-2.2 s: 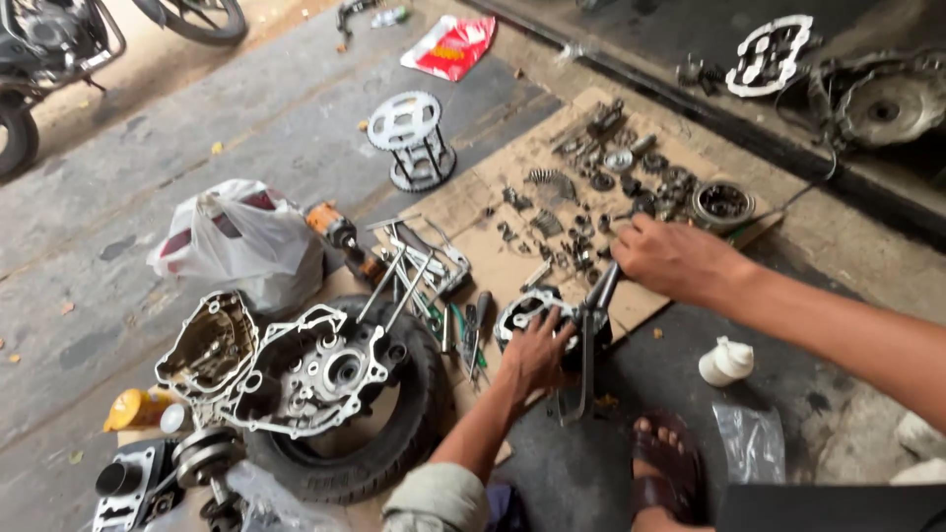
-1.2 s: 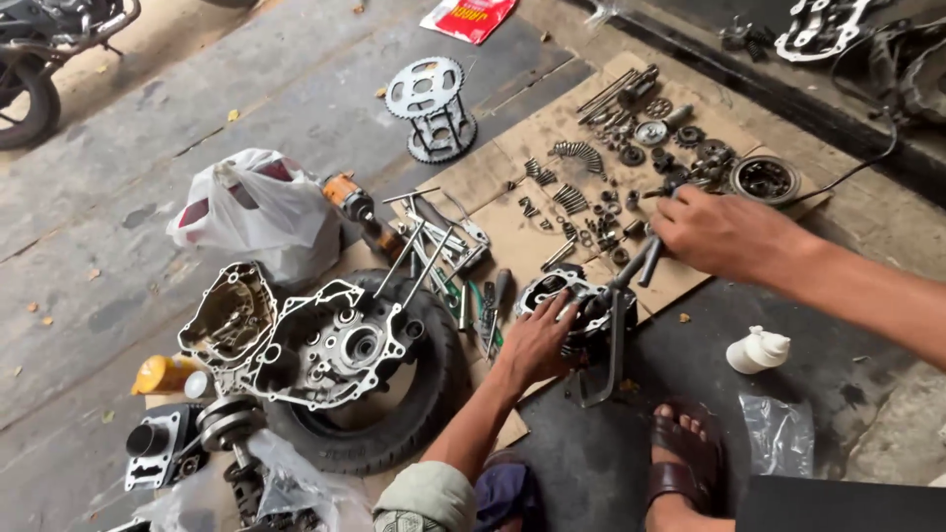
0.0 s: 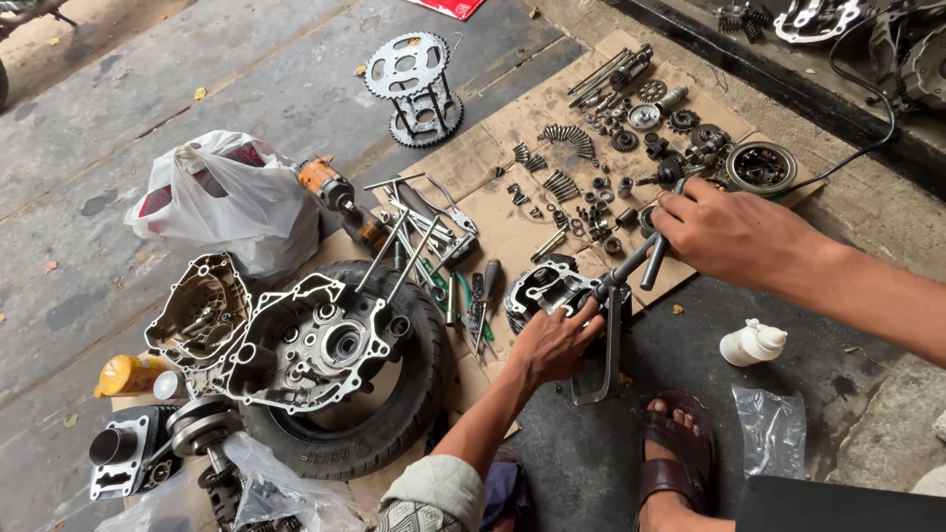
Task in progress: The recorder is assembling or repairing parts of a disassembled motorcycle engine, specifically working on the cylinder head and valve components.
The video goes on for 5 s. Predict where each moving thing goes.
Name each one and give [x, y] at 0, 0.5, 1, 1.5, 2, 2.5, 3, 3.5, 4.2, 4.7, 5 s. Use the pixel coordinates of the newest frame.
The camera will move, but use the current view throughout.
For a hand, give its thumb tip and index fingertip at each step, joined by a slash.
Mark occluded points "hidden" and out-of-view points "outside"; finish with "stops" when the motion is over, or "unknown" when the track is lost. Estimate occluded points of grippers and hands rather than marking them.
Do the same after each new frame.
C-shaped valve spring compressor with T-handle: [612, 284] [615, 283] [614, 282] [617, 286] [610, 312] [611, 272] [619, 284] [617, 287] [629, 281] [672, 314] [624, 273]
left hand: [579, 361]/[589, 316] [601, 355]/[572, 293] [596, 357]/[573, 294] [594, 358]/[572, 294] [591, 358]/[571, 294] [597, 357]/[575, 296] stops
right hand: [681, 221]/[657, 199] [604, 270]/[667, 191] [628, 235]/[691, 172] [647, 217]/[675, 175] [562, 216]/[606, 221] [685, 248]/[670, 232] [664, 189]/[661, 201] [612, 216]/[634, 223] [704, 187]/[688, 203] [627, 214]/[641, 219] [743, 190]/[711, 192]

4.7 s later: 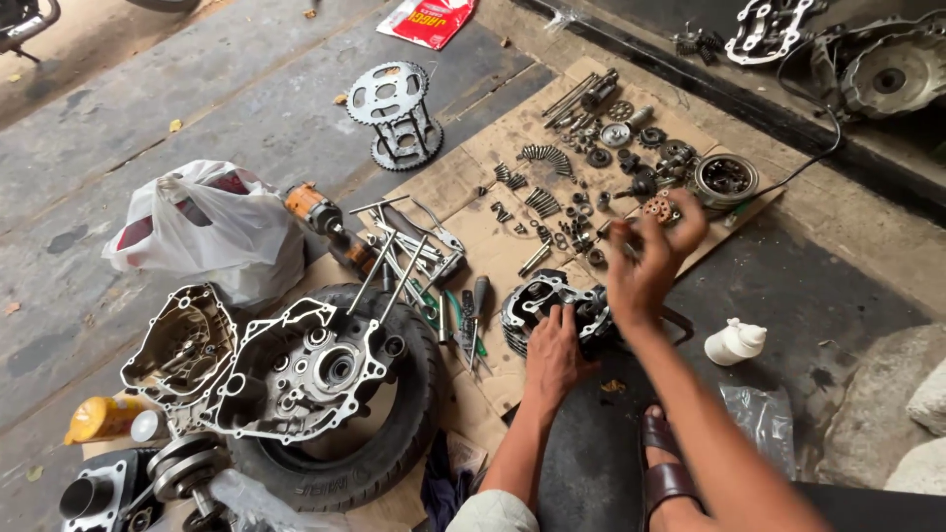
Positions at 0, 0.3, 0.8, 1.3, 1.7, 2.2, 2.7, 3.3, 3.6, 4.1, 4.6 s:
C-shaped valve spring compressor with T-handle: [668, 315] [617, 282] [624, 296] [619, 292] [618, 289] [619, 282] [615, 288] [616, 274] [620, 283] [619, 279] [611, 282]
right hand: [622, 222]/[633, 228] [722, 199]/[693, 203] [621, 221]/[650, 226] [694, 192]/[670, 210] [632, 212]/[632, 222] [646, 206]/[633, 210] [699, 219]/[669, 216] [682, 216]/[664, 206] [649, 221]/[636, 219] [673, 191]/[657, 193] [696, 208]/[673, 204]

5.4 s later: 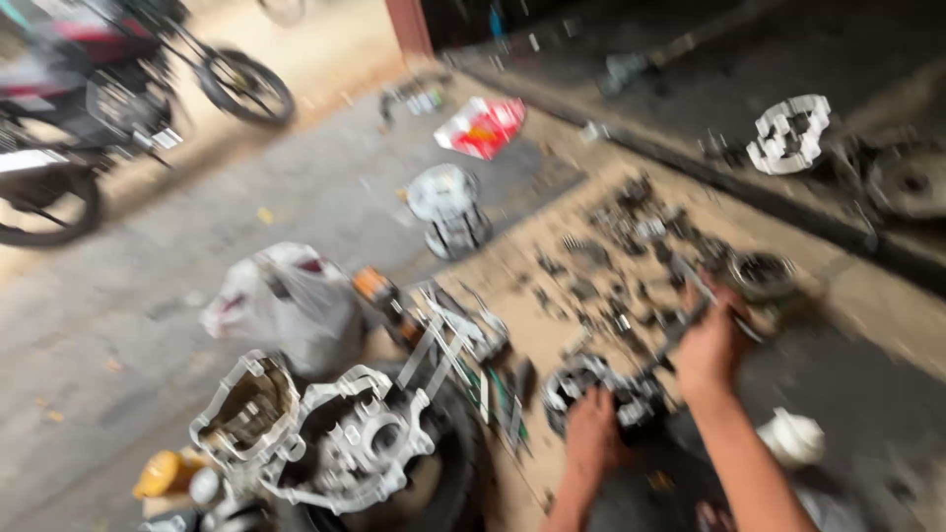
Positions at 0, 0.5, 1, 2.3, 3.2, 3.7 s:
C-shaped valve spring compressor with T-handle: [661, 356] [648, 358] [651, 370] [653, 376] [669, 390] [713, 385]
black and silver cylinder head: [599, 399] [596, 396] [596, 402] [590, 410] [595, 417] [592, 437]
left hand: [633, 447]/[608, 393] [601, 423]/[598, 398] [602, 410]/[599, 398] [626, 469]/[600, 401] [622, 461]/[609, 393] [618, 504]/[604, 437]
right hand: [722, 289]/[705, 287] [676, 291]/[677, 291] [674, 294]/[676, 280] [728, 289]/[686, 310] [660, 364]/[674, 357] [722, 353]/[732, 344]

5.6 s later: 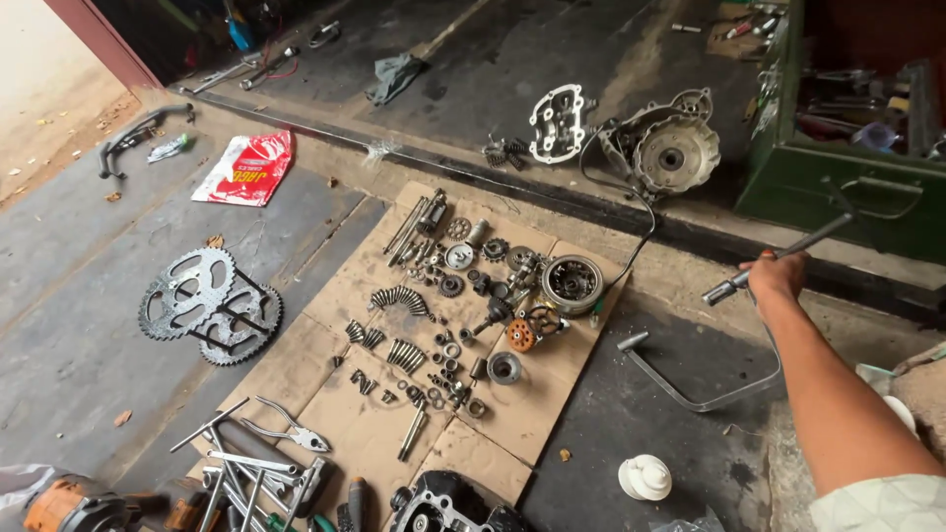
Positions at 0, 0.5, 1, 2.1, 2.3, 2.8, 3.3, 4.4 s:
C-shaped valve spring compressor with T-handle: [743, 284] [766, 300] hidden hidden hidden hidden hidden hidden
right hand: [769, 253]/[786, 254] [689, 303]/[710, 279] [693, 360]/[710, 352] outside outside outside outside outside

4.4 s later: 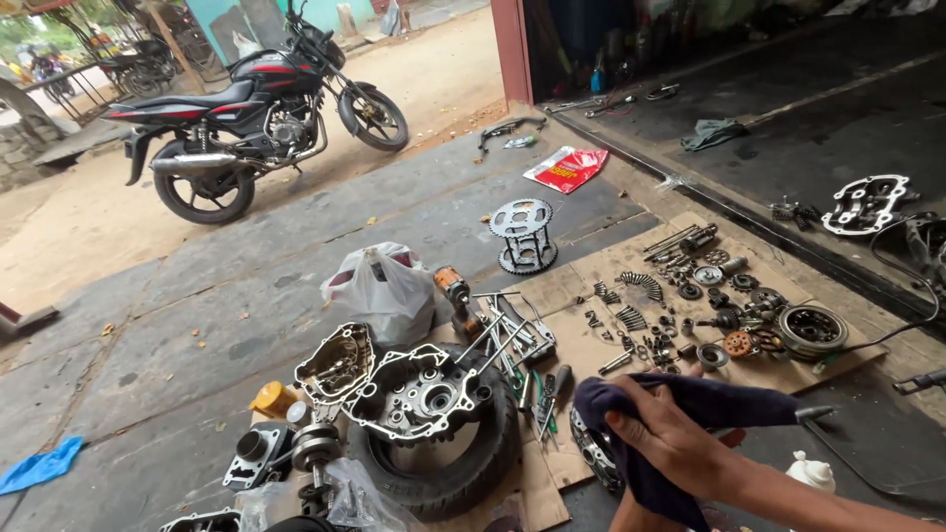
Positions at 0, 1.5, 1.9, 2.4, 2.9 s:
dark navy cloth: [673, 429] [713, 334] [699, 343] hidden hidden
left hand: [599, 385]/[655, 361] [524, 389]/[590, 395] [549, 410]/[618, 367] unknown
right hand: [611, 419]/[599, 390] [748, 270]/[735, 314] [742, 294]/[714, 296] unknown

